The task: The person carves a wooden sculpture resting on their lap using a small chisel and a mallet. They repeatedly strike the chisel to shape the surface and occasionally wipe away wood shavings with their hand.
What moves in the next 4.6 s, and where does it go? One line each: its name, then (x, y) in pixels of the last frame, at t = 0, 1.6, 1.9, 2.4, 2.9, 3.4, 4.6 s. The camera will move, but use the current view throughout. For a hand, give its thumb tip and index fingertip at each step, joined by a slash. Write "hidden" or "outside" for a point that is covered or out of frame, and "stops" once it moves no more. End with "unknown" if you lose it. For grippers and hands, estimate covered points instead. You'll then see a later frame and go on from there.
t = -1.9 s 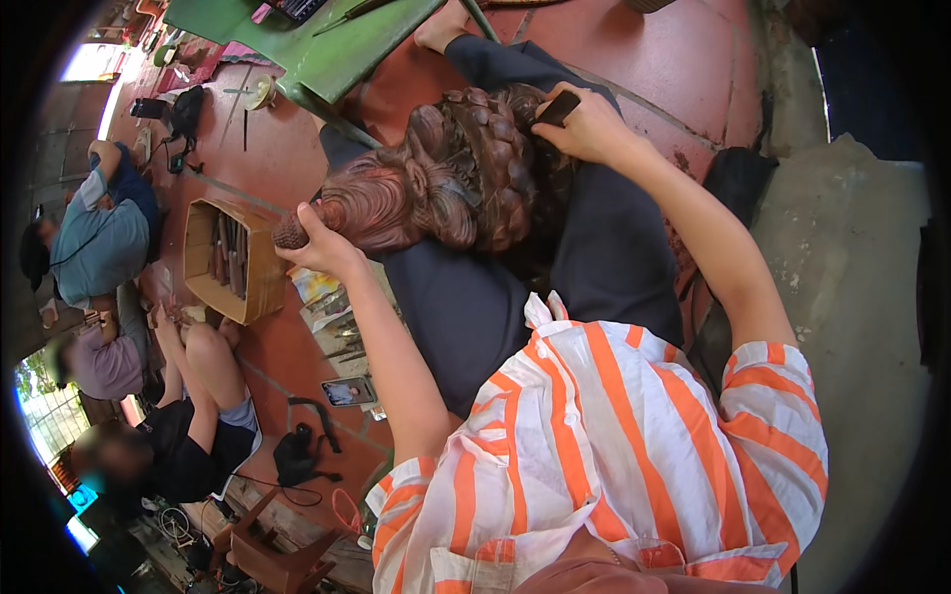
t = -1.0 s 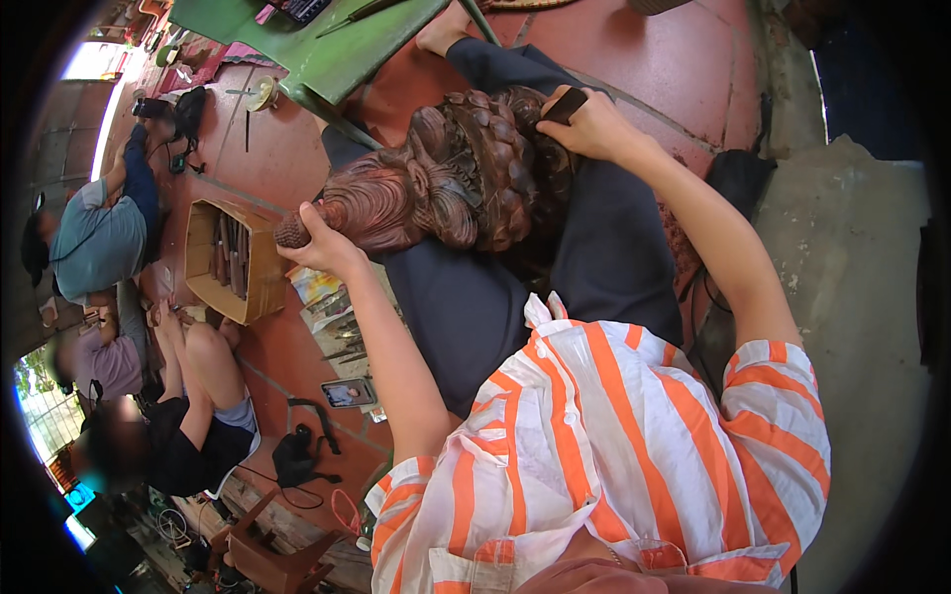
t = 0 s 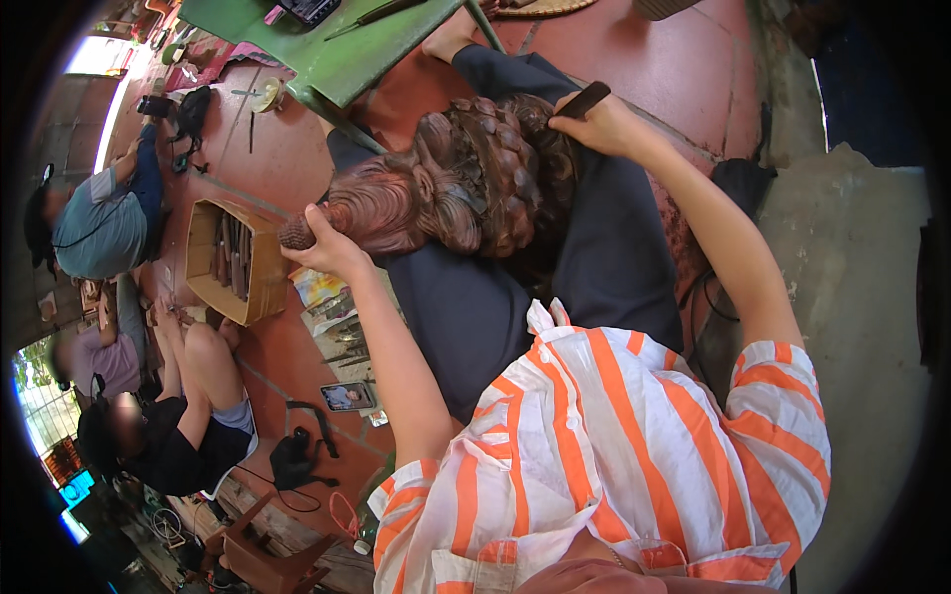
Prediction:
flat metal scraper blade: (580, 102) (575, 111) (560, 120) (568, 110) (570, 104) (580, 101) (578, 110)

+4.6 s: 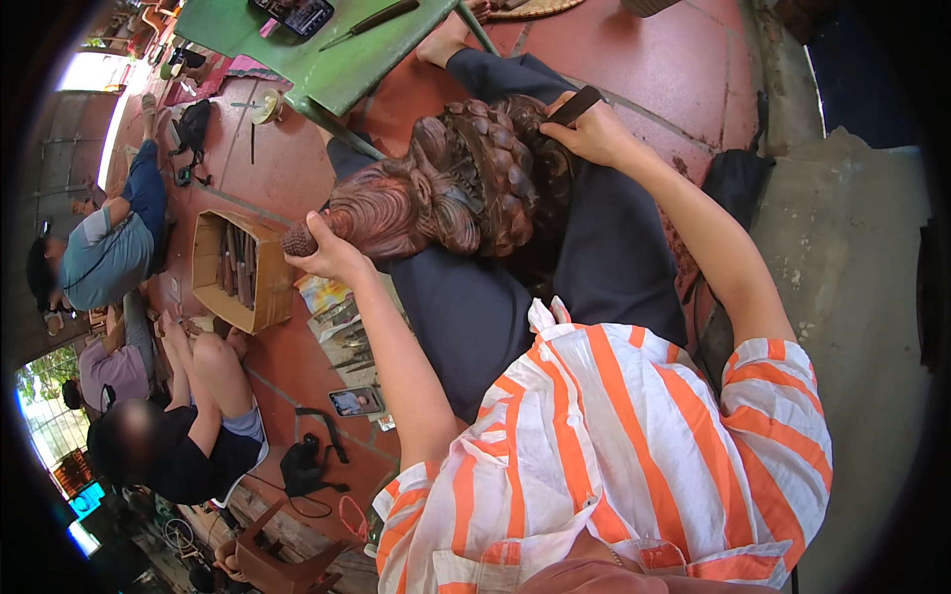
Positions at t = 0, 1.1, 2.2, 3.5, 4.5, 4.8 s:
flat metal scraper blade: (572, 108) (548, 120) (631, 89) (559, 92) (562, 86) (556, 79)
right hand: (543, 131)/(553, 116) (531, 138)/(547, 111) (587, 97)/(585, 93) (541, 124)/(549, 111) stops

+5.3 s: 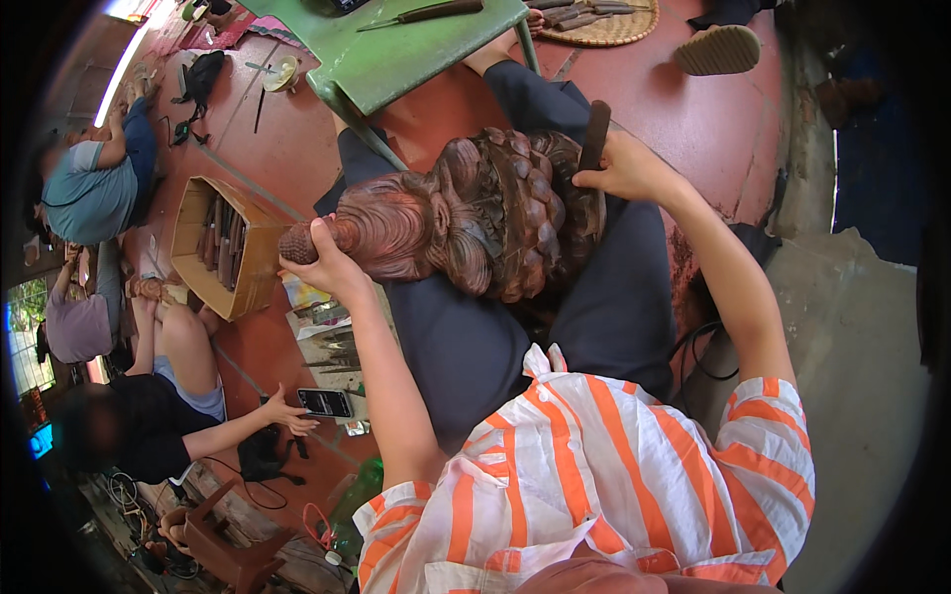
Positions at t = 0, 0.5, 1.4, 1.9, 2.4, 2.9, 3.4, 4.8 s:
carved dark wooden Buddha statue: (462, 217) (457, 217) (458, 218) (457, 219) (462, 213) (486, 208) (475, 210) (483, 214)
flat metal scraper blade: (594, 138) (592, 120) (591, 111) (592, 127) (630, 146) (666, 203) (675, 215) (613, 225)
left hand: (312, 218)/(285, 235) (312, 217)/(284, 229) (314, 216)/(281, 229) (312, 217)/(284, 230) (308, 189)/(281, 194) (375, 96)/(309, 100) (388, 82)/(317, 80) (379, 78)/(307, 79)
right hand: (576, 173)/(588, 154) (580, 165)/(596, 151) (583, 158)/(589, 144) (577, 162)/(585, 149) (590, 149)/(596, 165) (627, 199)/(613, 201) (635, 212)/(622, 212) (587, 263)/(587, 237)

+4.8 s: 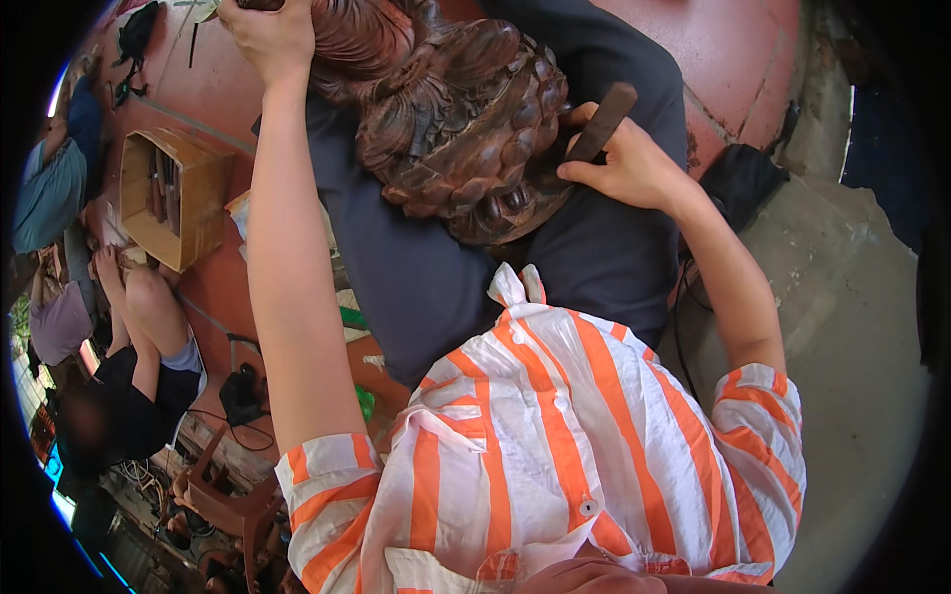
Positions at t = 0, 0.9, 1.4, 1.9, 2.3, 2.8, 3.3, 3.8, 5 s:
flat metal scraper blade: (600, 126) (598, 109) (607, 112) (593, 107) (595, 96) (599, 96) (593, 95) (603, 96) (632, 152)
right hand: (565, 170)/(566, 139) (573, 157)/(575, 134) (575, 168)/(572, 138) (573, 156)/(575, 137) (580, 148)/(580, 130) (580, 154)/(583, 136) (584, 147)/(575, 122) (578, 155)/(580, 134) (579, 170)/(589, 160)

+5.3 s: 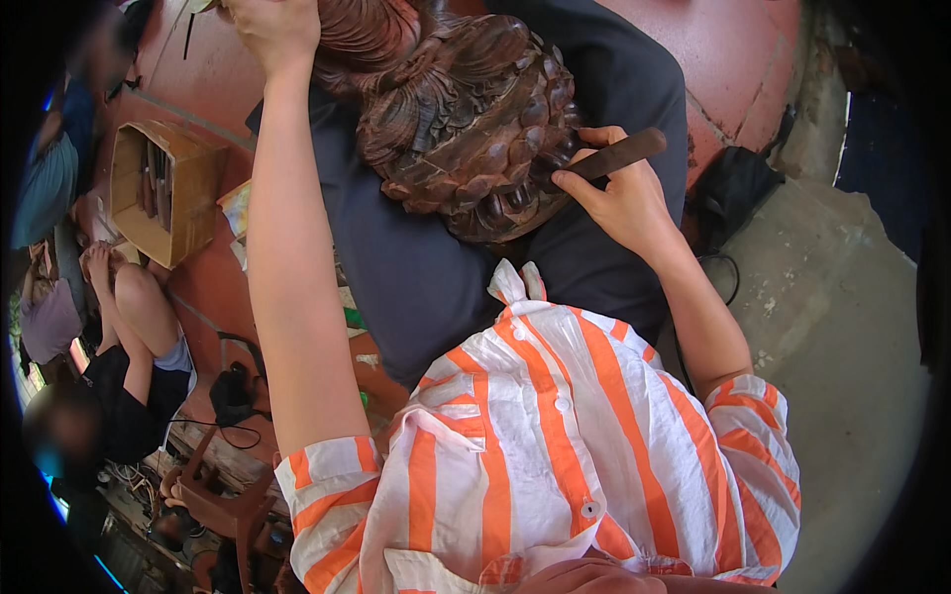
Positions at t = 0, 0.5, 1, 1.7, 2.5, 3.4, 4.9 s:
flat metal scraper blade: (612, 157) (614, 152) (630, 146) (620, 154) (620, 154) (646, 175) (640, 155)
right hand: (565, 177)/(578, 165) (568, 171)/(583, 147) (574, 167)/(587, 157) stops

